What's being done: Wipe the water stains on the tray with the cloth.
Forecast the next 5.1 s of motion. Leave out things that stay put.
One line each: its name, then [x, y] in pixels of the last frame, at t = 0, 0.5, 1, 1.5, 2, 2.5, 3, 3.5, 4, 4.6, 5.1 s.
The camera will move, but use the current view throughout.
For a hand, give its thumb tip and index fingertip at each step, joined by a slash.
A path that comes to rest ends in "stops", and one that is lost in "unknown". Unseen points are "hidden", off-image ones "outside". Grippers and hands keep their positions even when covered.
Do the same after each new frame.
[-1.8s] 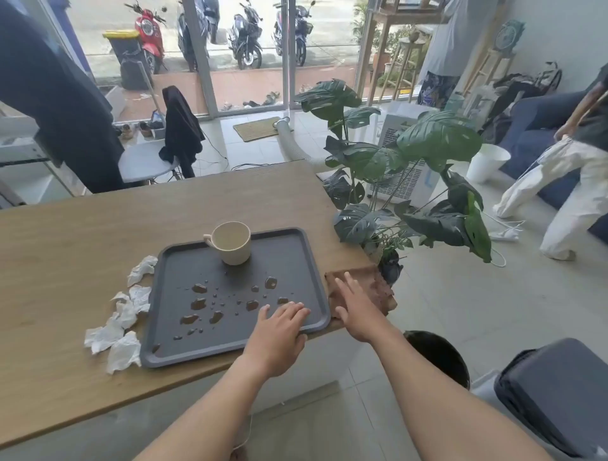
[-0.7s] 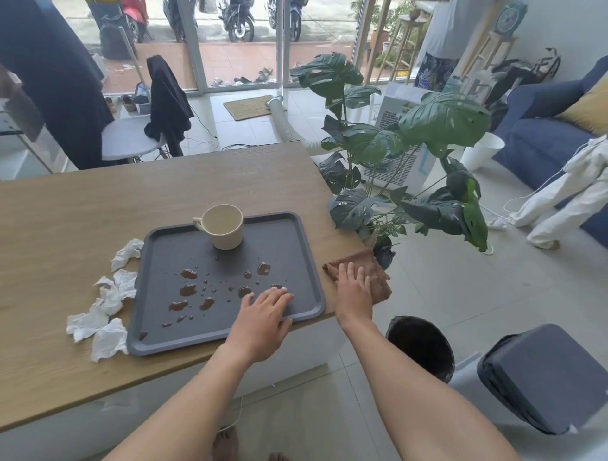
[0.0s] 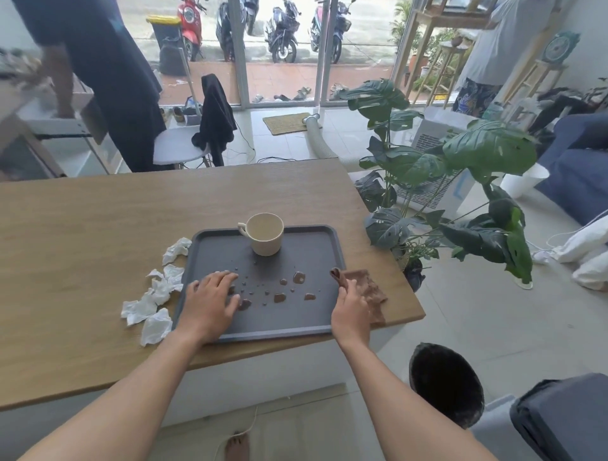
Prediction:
brown cloth: [361, 294] [344, 297] [316, 301] [307, 298] [300, 294] [299, 282] [306, 255] [308, 238] [305, 254] [307, 299] [312, 259]
left hand: [237, 294]/[237, 274] [179, 290]/[178, 290] [169, 277]/[163, 265] [187, 257]/[183, 254] stops
right hand: [344, 288]/[344, 282] [328, 294]/[332, 286] [297, 298]/[303, 288] [304, 298]/[313, 278] [286, 296]/[298, 277] [282, 282]/[295, 262] [292, 251]/[302, 235] [289, 234]/[293, 228] [284, 264]/[289, 245] [299, 323]/[291, 300] [300, 265]/[302, 246]

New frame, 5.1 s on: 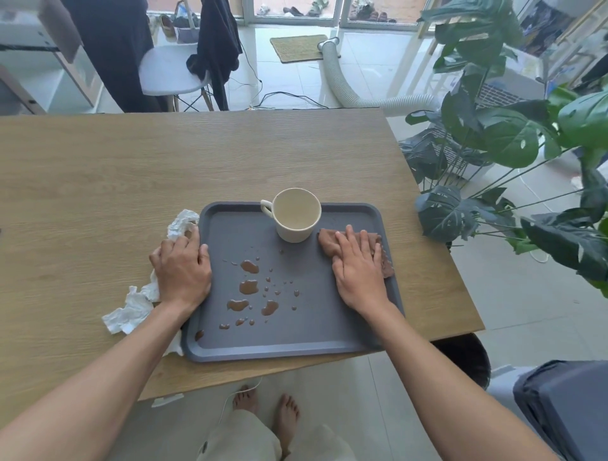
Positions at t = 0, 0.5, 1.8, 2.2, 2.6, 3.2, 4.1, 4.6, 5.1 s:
brown cloth: [356, 253] [352, 231] [347, 256] [318, 307] [303, 311] [263, 305] [246, 259] [241, 228] [234, 265]
left hand: [201, 246]/[191, 230] [202, 246]/[191, 231] [201, 246]/[192, 232] [200, 247]/[192, 232] [201, 247]/[193, 232] [200, 247]/[193, 233] [200, 240]/[194, 235] [200, 239]/[195, 233] [179, 235]/[196, 229]
right hand: [338, 257]/[340, 232] [333, 240]/[325, 215] [330, 267]/[323, 237] [293, 320]/[293, 285] [293, 322]/[288, 290] [245, 317]/[243, 283] [232, 263]/[232, 238] [223, 232]/[219, 211] [219, 272]/[207, 254]

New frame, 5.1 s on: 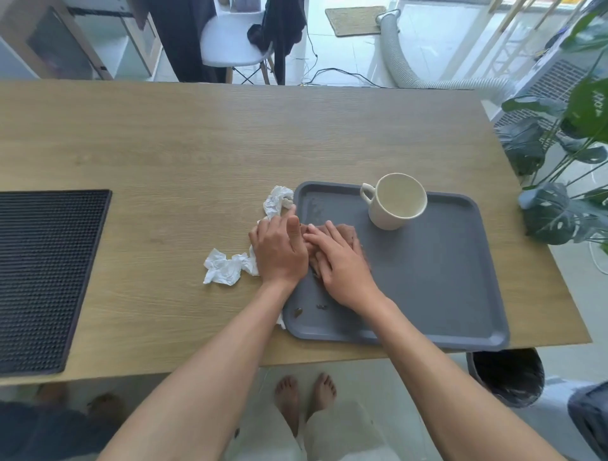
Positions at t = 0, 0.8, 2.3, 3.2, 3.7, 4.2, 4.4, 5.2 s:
brown cloth: [332, 248] [379, 309] [331, 213] [368, 304] [337, 236] [331, 208] [337, 248] [437, 308]
left hand: [289, 213]/[292, 208] [294, 218]/[290, 210] [296, 212]/[293, 209] [294, 214]/[292, 215] [297, 214]/[293, 210] [297, 212]/[293, 208] [291, 211]/[295, 208] [295, 224]/[292, 208]
right hand: [317, 253]/[304, 234] [385, 322]/[355, 321] [317, 221]/[312, 203] [354, 323]/[339, 306] [314, 243]/[310, 236] [314, 215]/[308, 201] [318, 264]/[305, 250] [443, 331]/[411, 318]

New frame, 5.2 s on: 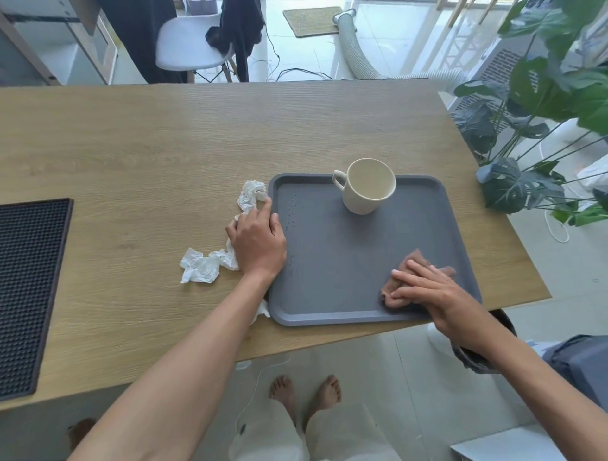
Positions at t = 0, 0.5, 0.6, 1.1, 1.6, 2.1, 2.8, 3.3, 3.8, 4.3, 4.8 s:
brown cloth: [414, 280] [336, 256] [330, 238] [315, 198] [320, 258] [391, 288] [445, 285] [431, 240] [418, 209] [423, 270] [422, 192]
left hand: [271, 215]/[267, 200] [271, 217]/[267, 201] [271, 216]/[267, 202] [271, 206]/[268, 201] [261, 199]/[272, 203] [272, 216]/[269, 201] [278, 218]/[271, 202] stops
right hand: [421, 302]/[391, 294] [323, 266]/[307, 255] [316, 247]/[302, 235] [304, 204]/[290, 189] [317, 281]/[291, 272] [393, 308]/[363, 299] [445, 306]/[421, 284] [418, 247]/[404, 234] [406, 219]/[392, 205] [424, 290]/[402, 273] [429, 204]/[409, 191]

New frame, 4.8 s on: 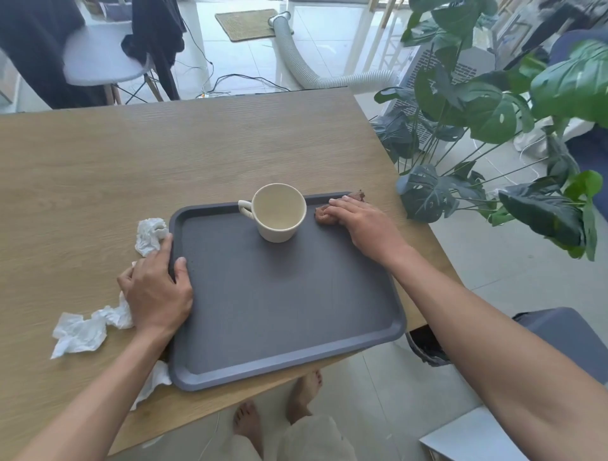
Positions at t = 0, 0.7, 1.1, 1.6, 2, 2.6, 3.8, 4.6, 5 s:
brown cloth: [343, 210] [339, 333] [300, 261] [267, 331] [232, 267] [214, 240] [303, 334] [216, 279] [216, 224]
left hand: [180, 260]/[167, 236] [180, 261]/[169, 237] [179, 261]/[170, 236] [177, 260]/[167, 238] [173, 256]/[168, 238] [155, 251]/[169, 238] [177, 260]/[170, 239] [169, 251]/[171, 240] [170, 250]/[173, 239]
right hand: [351, 222]/[330, 210] [341, 353]/[317, 338] [297, 269]/[284, 257] [259, 351]/[249, 338] [227, 277]/[219, 266] [206, 252]/[192, 243] [308, 353]/[281, 342] [195, 287]/[197, 281] [198, 223]/[197, 222]

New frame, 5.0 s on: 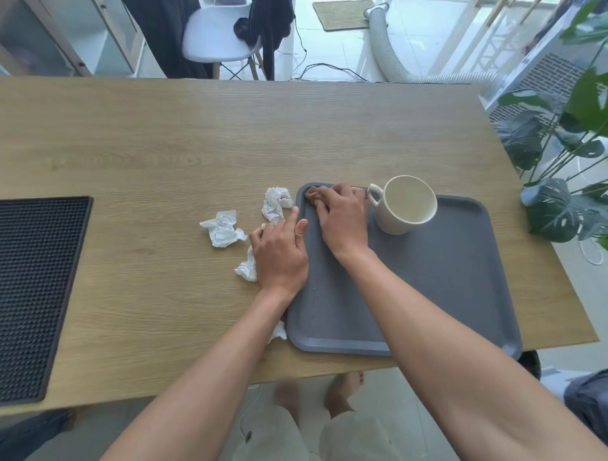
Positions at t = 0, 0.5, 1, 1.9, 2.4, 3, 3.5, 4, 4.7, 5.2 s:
brown cloth: [333, 202] [334, 302] [435, 324] [467, 217] [459, 235] [428, 306] [398, 264] [369, 295] [339, 212] [345, 313]
left hand: [299, 217]/[295, 209] [290, 215]/[296, 206] [304, 231]/[298, 211] [306, 232]/[296, 209] [307, 227]/[297, 207] [308, 228]/[299, 208] [306, 227]/[297, 206] [305, 227]/[296, 206] [297, 216]/[295, 206] [299, 222]/[297, 208]
right hand: [318, 198]/[315, 197] [318, 322]/[305, 313] [441, 345]/[415, 335] [455, 217]/[446, 213] [444, 239]/[435, 235] [404, 305]/[399, 300] [388, 273]/[382, 260] [351, 294]/[343, 288] [323, 209]/[316, 201] [328, 331]/[313, 322]

